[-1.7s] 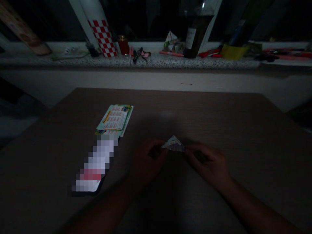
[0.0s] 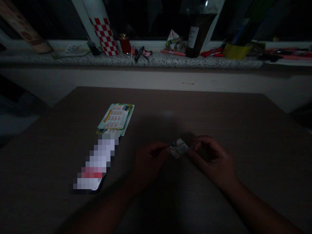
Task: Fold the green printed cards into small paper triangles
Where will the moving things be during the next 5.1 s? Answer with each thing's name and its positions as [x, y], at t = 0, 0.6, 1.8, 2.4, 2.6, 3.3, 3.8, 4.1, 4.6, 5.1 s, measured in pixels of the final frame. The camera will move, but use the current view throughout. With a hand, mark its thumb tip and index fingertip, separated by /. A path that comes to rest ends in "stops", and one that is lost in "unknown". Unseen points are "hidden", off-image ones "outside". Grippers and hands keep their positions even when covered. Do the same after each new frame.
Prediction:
small folded green printed card: [179, 148] [181, 157] [180, 163] [179, 159] [178, 156] [179, 157] [181, 156] [180, 160] [178, 166] [178, 164]
left hand: [170, 149]/[173, 149] [175, 155]/[174, 157] [176, 160]/[179, 162] [177, 155]/[173, 153] [176, 152]/[174, 150] [178, 156]/[180, 154] [178, 159]/[180, 159] [178, 161]/[179, 159] [177, 162]/[175, 163] [175, 161]/[175, 162]
right hand: [190, 152]/[192, 144] [185, 156]/[181, 155] [186, 161]/[183, 161] [184, 157]/[181, 146] [181, 154]/[180, 145] [181, 156]/[180, 150] [182, 159]/[181, 157] [183, 162]/[181, 163] [185, 164]/[186, 166] [186, 163]/[185, 164]

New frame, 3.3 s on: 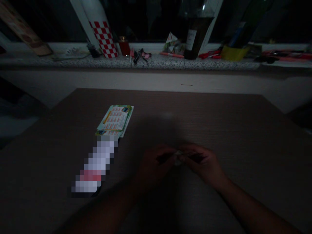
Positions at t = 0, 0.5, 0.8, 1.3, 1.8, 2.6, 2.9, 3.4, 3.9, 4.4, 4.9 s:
small folded green printed card: [178, 158] [179, 157] [179, 161] [177, 167] [177, 165] [178, 167] [177, 162] [177, 162] [177, 164] stops
left hand: [177, 157]/[179, 155] [177, 161]/[179, 160] [177, 163]/[178, 160] [176, 164]/[174, 164] [174, 162]/[174, 164] [173, 164]/[174, 168] [172, 163]/[171, 161] [173, 166]/[173, 163] [174, 165]/[173, 166] [174, 168]/[175, 167] [171, 165]/[171, 165]
right hand: [180, 157]/[179, 151] [181, 160]/[180, 159] [182, 163]/[180, 164] [184, 165]/[184, 167] [185, 164]/[184, 166] [184, 165]/[183, 166] [185, 162]/[183, 161] [184, 166]/[180, 164] [184, 165]/[181, 164] [184, 171]/[178, 170] [188, 170]/[181, 169]

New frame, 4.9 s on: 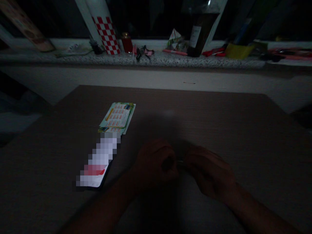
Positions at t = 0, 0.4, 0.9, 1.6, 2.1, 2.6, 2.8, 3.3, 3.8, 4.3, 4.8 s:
small folded green printed card: [180, 162] [186, 154] [178, 155] [179, 159] [179, 162] [181, 152] [180, 156] [180, 158] [183, 158] [184, 160] [184, 162]
left hand: [173, 162]/[173, 162] [163, 159]/[164, 160] [169, 153]/[170, 154] [176, 166]/[176, 168] [166, 158]/[168, 157] [173, 152]/[174, 152] [175, 159]/[176, 158] [174, 158]/[175, 156] [174, 160]/[175, 162] [182, 171]/[182, 173] [177, 165]/[179, 168]
right hand: [190, 167]/[184, 165] [196, 153]/[194, 153] [189, 154]/[189, 154] [183, 169]/[180, 170] [190, 169]/[187, 170] [190, 155]/[192, 150] [186, 159]/[186, 149] [189, 157]/[188, 156] [188, 163]/[187, 156] [185, 168]/[187, 173] [191, 162]/[193, 165]

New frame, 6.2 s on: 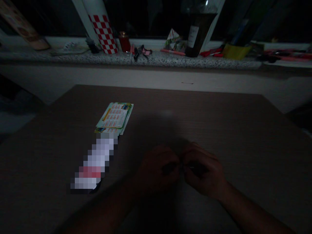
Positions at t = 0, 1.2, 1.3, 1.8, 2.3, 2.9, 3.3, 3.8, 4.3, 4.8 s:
small folded green printed card: hidden [181, 154] [176, 151] stops
left hand: [178, 167]/[178, 169] [163, 158]/[168, 147] [163, 159]/[170, 148] [170, 159]/[174, 155] [172, 158]/[171, 155] [170, 148]/[167, 149] [169, 145]/[167, 145] [171, 145]/[167, 145] stops
right hand: [184, 166]/[184, 167] [185, 147]/[181, 145] [184, 149]/[178, 141] [185, 158]/[176, 150] [184, 157]/[179, 151] [182, 149]/[182, 151] [181, 146]/[182, 150] [181, 146]/[181, 150] [178, 148]/[182, 152] [181, 148]/[183, 152]

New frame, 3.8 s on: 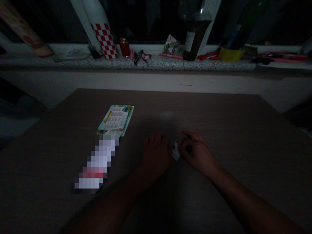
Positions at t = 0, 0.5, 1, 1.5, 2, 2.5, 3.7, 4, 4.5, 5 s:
small folded green printed card: [175, 151] [175, 151] [175, 151] [177, 150] [180, 151] [178, 153] [180, 155] [180, 156] [183, 159] [179, 157]
left hand: [171, 145]/[167, 145] [171, 145]/[167, 144] [171, 145]/[167, 143] [171, 145]/[167, 144] [174, 148]/[170, 147] [178, 155]/[177, 156] [173, 150]/[176, 159] [175, 154]/[175, 159] [178, 157]/[178, 164] [176, 154]/[175, 161]
right hand: [181, 146]/[181, 150] [178, 148]/[182, 152] [181, 148]/[182, 152] [179, 149]/[176, 140] [181, 147]/[183, 144] [180, 152]/[184, 147] [183, 153]/[188, 147] [184, 153]/[187, 144] [180, 157]/[188, 150] [182, 156]/[187, 143]

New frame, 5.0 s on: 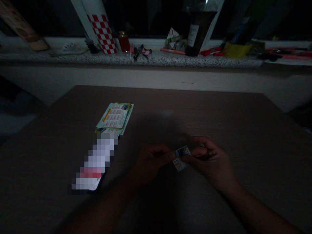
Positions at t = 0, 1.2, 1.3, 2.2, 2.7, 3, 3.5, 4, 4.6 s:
small folded green printed card: [181, 159] [178, 159] [177, 160] [177, 157] [180, 159] [179, 160] [181, 155] [180, 150] [181, 146]
left hand: [177, 155]/[176, 162] [177, 152]/[177, 162] [177, 151]/[177, 162] [175, 150]/[175, 161] [179, 153]/[180, 163] [178, 150]/[178, 159] [173, 155]/[176, 149] [171, 154]/[172, 151] [173, 152]/[175, 151]
right hand: [183, 157]/[188, 143] [184, 160]/[183, 145] [184, 160]/[184, 147] [185, 157]/[184, 156] [181, 160]/[182, 167] [189, 150]/[182, 144] [186, 152]/[183, 150] [190, 154]/[187, 148] [189, 149]/[190, 153]

